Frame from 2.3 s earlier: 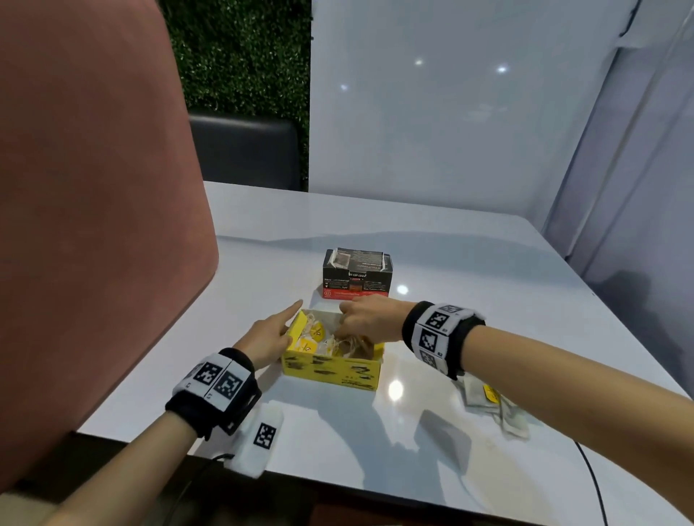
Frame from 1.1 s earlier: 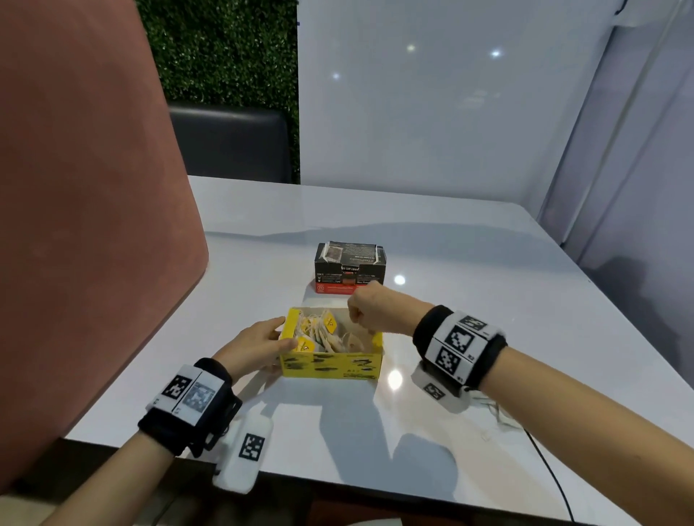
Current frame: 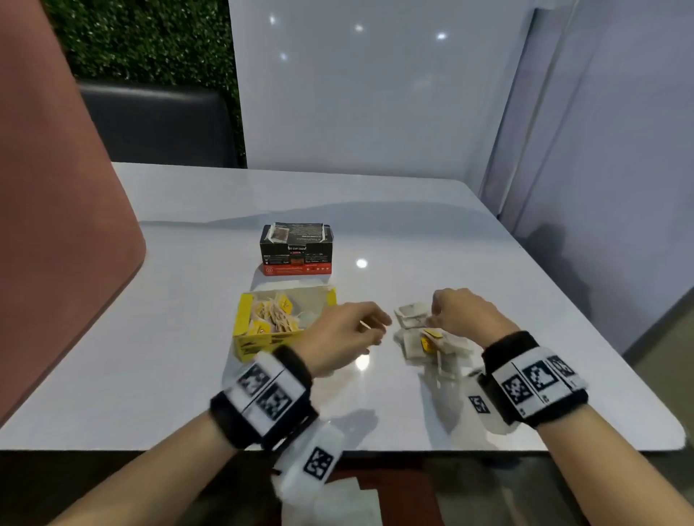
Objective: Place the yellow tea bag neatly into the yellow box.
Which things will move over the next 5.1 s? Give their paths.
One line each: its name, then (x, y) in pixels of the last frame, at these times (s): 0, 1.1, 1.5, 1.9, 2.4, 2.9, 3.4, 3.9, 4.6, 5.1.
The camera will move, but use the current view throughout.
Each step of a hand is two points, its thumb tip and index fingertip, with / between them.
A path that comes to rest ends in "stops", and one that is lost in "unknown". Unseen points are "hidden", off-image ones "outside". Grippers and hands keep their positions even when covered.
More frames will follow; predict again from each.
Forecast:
bunch of yellow-tagged tea bags: (427, 343) (419, 333) (420, 329) (400, 326) (410, 341) (413, 329) (423, 329) (419, 321) (406, 325) (401, 329)
left hand: (378, 330)/(387, 323) (413, 340)/(420, 335) (399, 344)/(410, 324) (402, 331)/(394, 317) (415, 344)/(414, 339) (407, 339)/(414, 332) (416, 333)/(430, 317) (397, 329)/(403, 323) (392, 316)/(420, 319) (401, 334)/(415, 337)
right hand: (427, 316)/(437, 314) (471, 310)/(462, 310) (443, 330)/(447, 306) (437, 324)/(436, 320) (432, 329)/(450, 337) (420, 325)/(430, 312) (419, 336)/(434, 333) (434, 311)/(430, 317) (399, 320)/(415, 312) (397, 336)/(410, 299)

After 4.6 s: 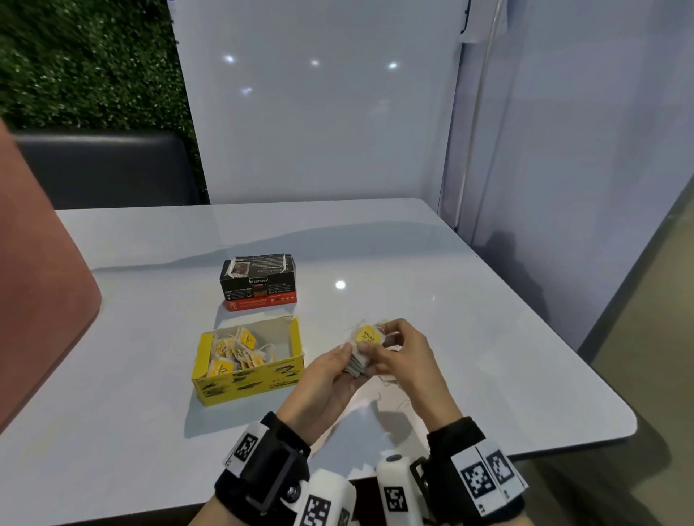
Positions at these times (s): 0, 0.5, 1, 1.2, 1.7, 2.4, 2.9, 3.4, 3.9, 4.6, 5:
bunch of yellow-tagged tea bags: (364, 346) (360, 350) (366, 358) (345, 357) (331, 364) (350, 370) (348, 374) (251, 300) (264, 337) (270, 341) (273, 349)
left hand: (348, 339)/(377, 338) (359, 356)/(373, 357) (366, 361)/(381, 363) (346, 357)/(360, 360) (340, 366)/(347, 358) (337, 326)/(378, 346) (358, 382)/(322, 323) (236, 335)/(195, 278) (214, 362)/(212, 332) (215, 365)/(201, 319) (210, 366)/(211, 333)
right hand: (357, 342)/(373, 332) (355, 359)/(367, 320) (369, 333)/(372, 331) (411, 357)/(424, 352) (421, 353)/(411, 347) (359, 360)/(352, 358) (351, 373)/(342, 336) (261, 298)/(242, 290) (270, 327)/(256, 327) (268, 323)/(265, 326) (269, 336)/(269, 339)

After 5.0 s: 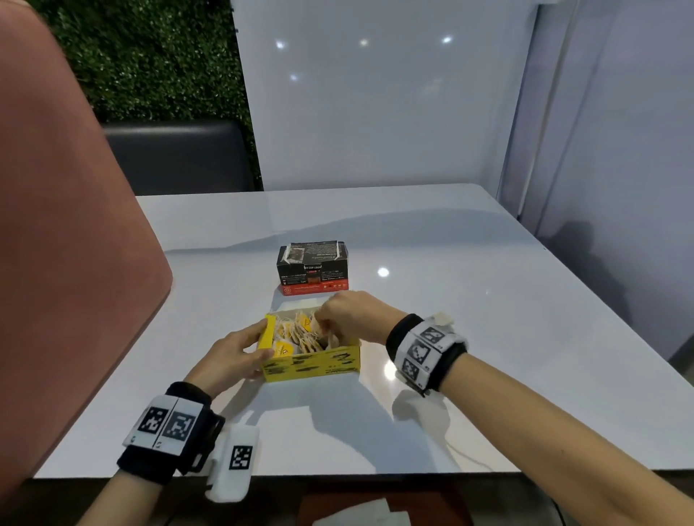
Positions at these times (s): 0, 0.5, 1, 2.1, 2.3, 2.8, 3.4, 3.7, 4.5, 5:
bunch of yellow-tagged tea bags: hidden (429, 336) (412, 332) (394, 367) (398, 366) (398, 367) (398, 378) (409, 375) (393, 373) (400, 369)
yellow-tagged tea bag: hidden hidden hidden (443, 311) (428, 332) (422, 336) hidden hidden hidden hidden
yellow-tagged tea bag: hidden hidden hidden hidden hidden (437, 387) (437, 387) (433, 380) (425, 362) (419, 367)
left hand: (270, 348)/(270, 317) (380, 339)/(387, 317) (417, 336)/(415, 330) (394, 373)/(405, 370) (395, 357)/(408, 367) (392, 360)/(406, 366) (395, 378)/(409, 374) (405, 372)/(418, 377) (389, 373)/(398, 382) (397, 369)/(395, 373)
right hand: (326, 323)/(325, 326) (432, 322)/(423, 320) (415, 316)/(415, 319) (450, 313)/(441, 302) (434, 341)/(433, 318) (431, 340)/(424, 322) (408, 364)/(414, 344) (426, 394)/(428, 371) (420, 367)/(423, 357) (407, 383)/(414, 376)

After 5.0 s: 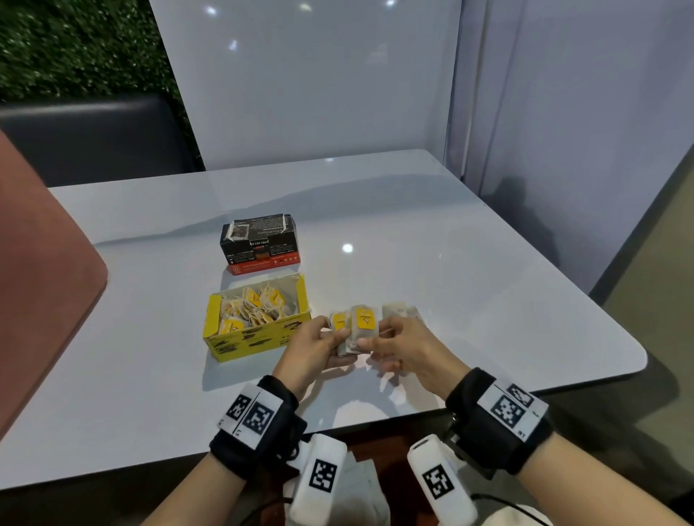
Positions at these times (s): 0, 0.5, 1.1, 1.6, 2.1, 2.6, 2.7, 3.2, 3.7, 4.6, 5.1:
bunch of yellow-tagged tea bags: (349, 330) (354, 330) (334, 339) (336, 340) (343, 341) (341, 339) (345, 340) (350, 351) (346, 340) (346, 347) (285, 241)
yellow-tagged tea bag: (395, 311) (395, 311) (395, 311) (388, 302) (356, 320) hidden hidden hidden hidden hidden hidden
yellow-tagged tea bag: hidden (409, 324) (409, 324) (409, 324) (409, 324) (409, 320) (409, 322) (344, 335) hidden hidden hidden
left hand: (346, 330)/(346, 334) (356, 326)/(374, 348) (338, 341)/(351, 342) (338, 347)/(353, 345) (337, 307)/(366, 327) (347, 344)/(355, 348) (350, 343)/(360, 350) (348, 338)/(369, 345) (342, 330)/(365, 338) (343, 355)/(300, 290) (260, 288)/(280, 285)
right hand: (355, 341)/(364, 334) (347, 350)/(362, 337) (397, 304)/(380, 295) (390, 293)/(388, 294) (355, 302)/(349, 301) (415, 314)/(402, 306) (414, 316)/(409, 315) (341, 327)/(339, 320) (350, 311)/(343, 304) (344, 363)/(321, 344) (292, 244)/(279, 231)

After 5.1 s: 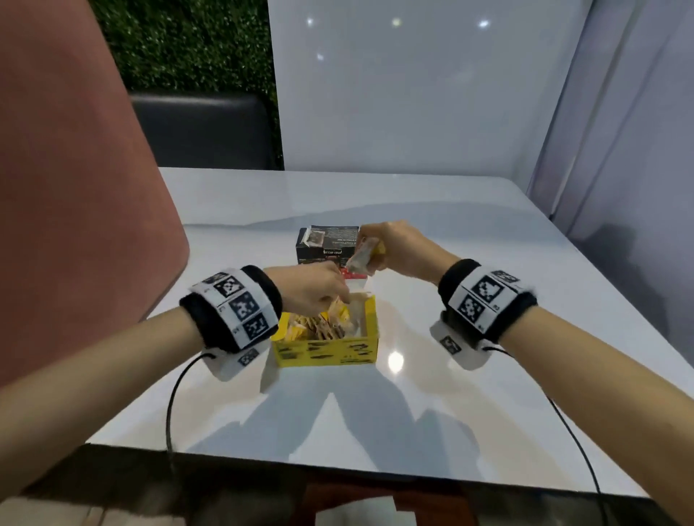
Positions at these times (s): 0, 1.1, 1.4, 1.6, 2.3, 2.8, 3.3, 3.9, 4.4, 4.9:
bunch of yellow-tagged tea bags: (364, 257) (350, 320) hidden hidden hidden hidden hidden hidden hidden hidden
left hand: (334, 301)/(352, 300) (316, 333)/(341, 333) (316, 335)/(337, 331) (306, 328)/(339, 326) (303, 359)/(275, 267) (288, 352)/(262, 266) (298, 356)/(284, 310) (295, 332)/(280, 249) (291, 328)/(314, 304) (296, 334)/(310, 316)
right hand: (371, 262)/(360, 246) (347, 308)/(338, 305) (334, 324)/(332, 318) (333, 323)/(327, 318) (357, 307)/(346, 279) (345, 304)/(364, 280) (366, 277)/(379, 272) (363, 305)/(343, 294) (358, 338)/(337, 306) (358, 336)/(338, 319)

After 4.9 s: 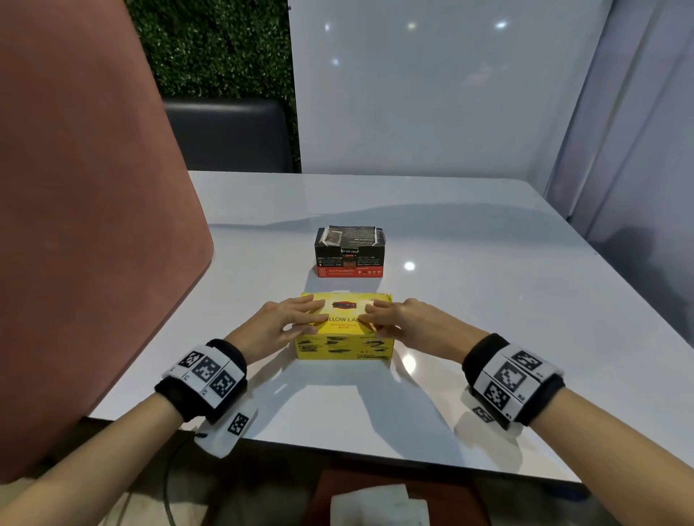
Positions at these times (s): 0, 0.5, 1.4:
yellow tea box: (344, 328) (350, 328) (400, 289)
black and red tea box: (349, 252) (349, 252) (398, 245)
left hand: (316, 329)/(329, 312) (324, 336)/(341, 309) (376, 293)/(394, 279)
right hand: (375, 332)/(357, 316) (384, 308)/(368, 296) (430, 259)/(399, 233)

